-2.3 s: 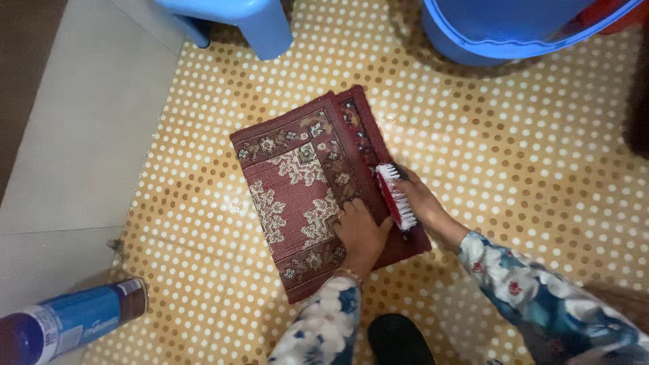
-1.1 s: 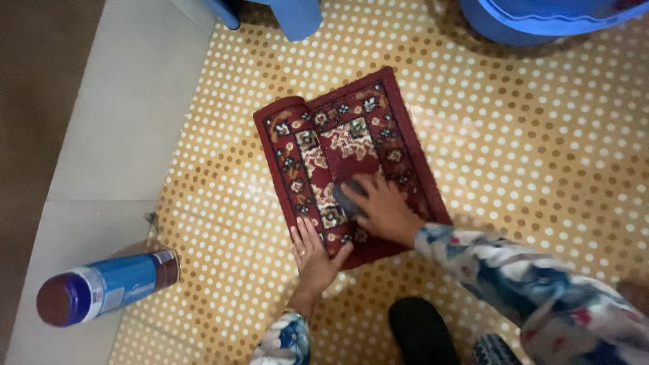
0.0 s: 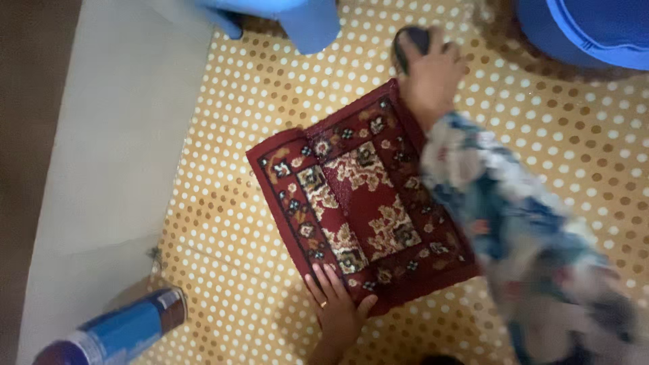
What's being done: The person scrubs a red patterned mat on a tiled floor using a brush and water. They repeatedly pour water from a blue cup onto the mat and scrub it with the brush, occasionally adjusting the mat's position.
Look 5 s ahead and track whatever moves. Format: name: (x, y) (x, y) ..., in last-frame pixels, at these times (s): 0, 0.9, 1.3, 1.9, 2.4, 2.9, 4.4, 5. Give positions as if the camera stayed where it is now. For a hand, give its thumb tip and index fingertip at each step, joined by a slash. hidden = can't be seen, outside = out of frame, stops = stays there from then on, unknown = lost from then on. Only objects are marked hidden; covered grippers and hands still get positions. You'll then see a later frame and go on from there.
red patterned mat: (363, 198) (355, 188) (367, 200) (370, 193) (384, 216) (395, 203) (362, 192) (357, 204)
dark scrub brush with white bristles: (414, 51) (368, 214) (432, 330) (414, 113) (452, 325) (491, 244) (298, 286) (260, 251)
left hand: (374, 295)/(325, 267) (369, 281)/(323, 255) (369, 285)/(322, 252) (371, 285)/(327, 253) (373, 290)/(330, 251) (341, 247)/(312, 241) (292, 329)/(255, 303) (320, 311)/(257, 291)
right hand: (401, 78)/(403, 36) (393, 231)/(352, 208) (451, 325)/(403, 310) (427, 137)/(405, 99) (474, 338)/(433, 304) (480, 240)/(471, 235) (320, 297)/(286, 289) (277, 272)/(237, 261)

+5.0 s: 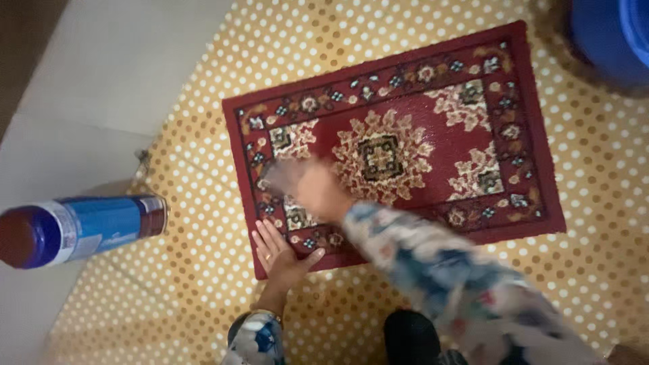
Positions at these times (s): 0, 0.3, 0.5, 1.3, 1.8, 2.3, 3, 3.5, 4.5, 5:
dark scrub brush with white bristles: (284, 176) (405, 59) (243, 198) (441, 45) (447, 78) (390, 147) (580, 160) (537, 197) (370, 142) (414, 62)
left hand: (324, 252)/(263, 222) (328, 253)/(267, 222) (328, 252)/(273, 227) (323, 250)/(266, 219) (329, 248)/(273, 217) (331, 244)/(276, 210) (331, 241)/(275, 210) (330, 241)/(275, 211) (329, 246)/(271, 216) (332, 250)/(274, 217)
right hand: (296, 202)/(260, 180) (393, 80)/(400, 40) (262, 206)/(227, 196) (433, 74)/(436, 23) (442, 105)/(457, 94) (406, 170)/(401, 140) (561, 181)/(590, 139) (526, 218)/(542, 180) (380, 172)/(356, 140) (420, 96)/(410, 62)

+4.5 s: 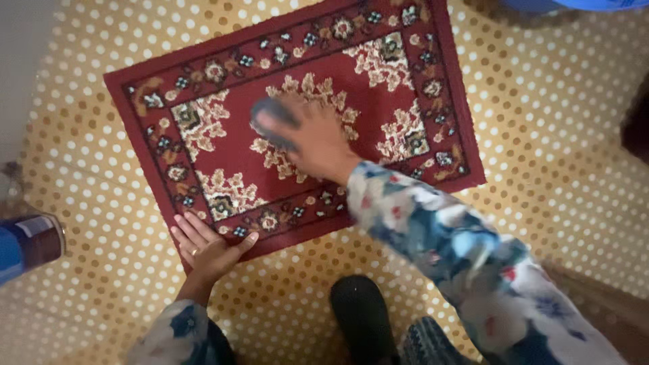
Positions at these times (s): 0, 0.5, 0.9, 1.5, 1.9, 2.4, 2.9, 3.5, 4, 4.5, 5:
red patterned mat: (302, 129) (305, 132) (313, 134) (311, 126) (300, 140) (299, 132) (294, 139) (289, 151) (284, 132) (304, 109) (302, 119)
dark scrub brush with white bristles: (276, 122) (310, 23) outside (396, 10) (271, 119) (306, 98) (328, 148) (325, 111) (144, 100) (173, 167) (232, 221)
left hand: (257, 237)/(184, 216) (259, 241)/(186, 217) (262, 241)/(194, 215) (257, 236)/(190, 213) (299, 213)/(223, 195) (302, 213)/(225, 198) (301, 213)/(221, 197) (223, 265)/(211, 232) (132, 139)/(105, 110) (130, 108)/(108, 83) (173, 135)/(121, 84)
right hand: (293, 154)/(258, 122) (325, 63)/(304, 24) (412, 11)/outside (377, 52)/outside (299, 121)/(270, 92) (326, 90)/(316, 73) (352, 138)/(348, 114) (334, 127)/(331, 77) (180, 116)/(136, 74) (214, 178)/(152, 160) (258, 227)/(209, 210)

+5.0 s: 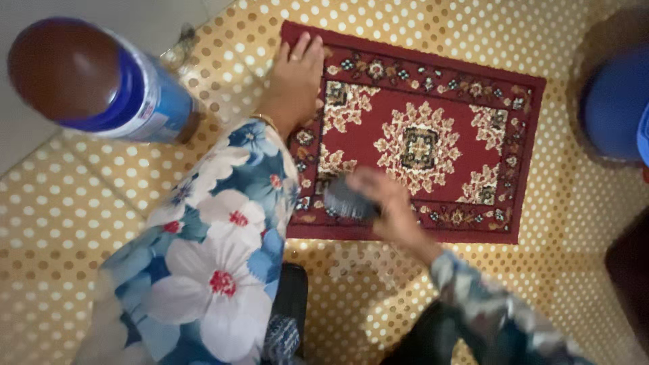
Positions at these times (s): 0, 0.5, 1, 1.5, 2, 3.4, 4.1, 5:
red patterned mat: (416, 147) (423, 151) (428, 155) (415, 155) (416, 150) (409, 157) (412, 150) (418, 149)
dark scrub brush with white bristles: (351, 199) (359, 69) (374, 256) (428, 70) (394, 193) (419, 266) (486, 98) (565, 103)
left hand: (318, 107)/(316, 48) (321, 118)/(318, 64) (327, 119)/(326, 69) (367, 144)/(370, 99) (368, 139)/(368, 95) (383, 172)/(407, 125) (395, 197)/(414, 134) (401, 214)/(429, 166)
right hand: (364, 215)/(345, 181) (369, 95)/(368, 48) (380, 278)/(369, 240) (438, 98)/(440, 52) (399, 222)/(394, 183) (428, 290)/(419, 253) (487, 124)/(503, 90) (544, 113)/(573, 92)

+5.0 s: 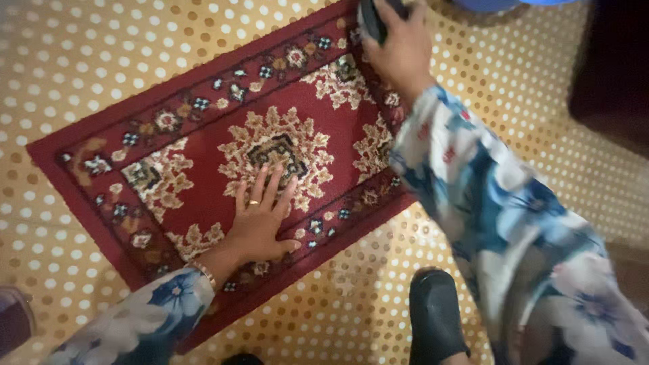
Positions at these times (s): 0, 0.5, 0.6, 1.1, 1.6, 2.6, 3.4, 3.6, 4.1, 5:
red patterned mat: (274, 164) (268, 164) (266, 170) (270, 169) (271, 171) (263, 180) (266, 172) (263, 167) (269, 168) (271, 161)
dark scrub brush with white bristles: (379, 17) (421, 162) (428, 177) (271, 265) (214, 311) (324, 157) (323, 99) (156, 163) (327, 36) (212, 152)
left hand: (298, 244)/(292, 177) (289, 247)/(284, 179) (290, 248)/(285, 181) (214, 315)/(167, 251) (189, 339)/(135, 278) (175, 345)/(128, 284) (202, 293)/(135, 234) (198, 291)/(128, 232) (200, 290)/(134, 230) (193, 288)/(126, 225)
right hand: (368, 41)/outside (405, 184)/(427, 150) (407, 188)/(432, 159) (290, 285)/(263, 264) (227, 338)/(205, 313) (323, 178)/(307, 140) (318, 117)/(318, 71) (166, 181)/(153, 159) (317, 64)/(308, 8) (240, 142)/(231, 109)

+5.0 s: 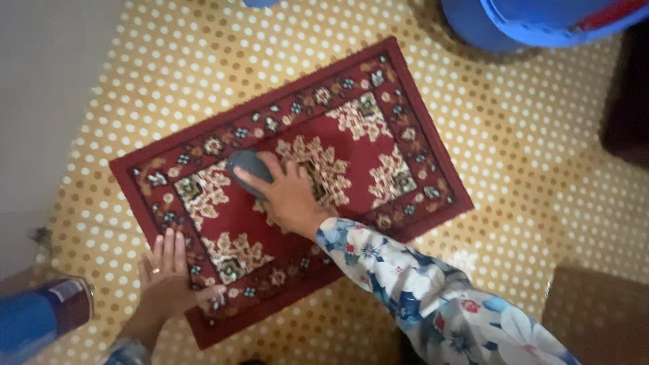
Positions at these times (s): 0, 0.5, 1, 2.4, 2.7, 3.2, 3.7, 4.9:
red patterned mat: (302, 182) (307, 185) (296, 179) (302, 188) (300, 190) (298, 187) (302, 204) (326, 199)
dark scrub brush with white bristles: (251, 173) (348, 180) (453, 183) (221, 182) (383, 88) (255, 164) (368, 222) (368, 185)
left hand: (223, 291)/(177, 229) (246, 274)/(188, 219) (279, 284)/(232, 218) (282, 292)/(236, 229) (279, 295)/(234, 229) (281, 291)/(233, 227) (281, 305)/(234, 242) (281, 254)/(249, 234)
right hand: (275, 166)/(271, 138) (350, 206)/(348, 176) (432, 203)/(451, 170) (225, 200)/(225, 171) (384, 117)/(388, 68) (260, 172)/(268, 163) (379, 244)/(359, 200) (369, 202)/(371, 159)

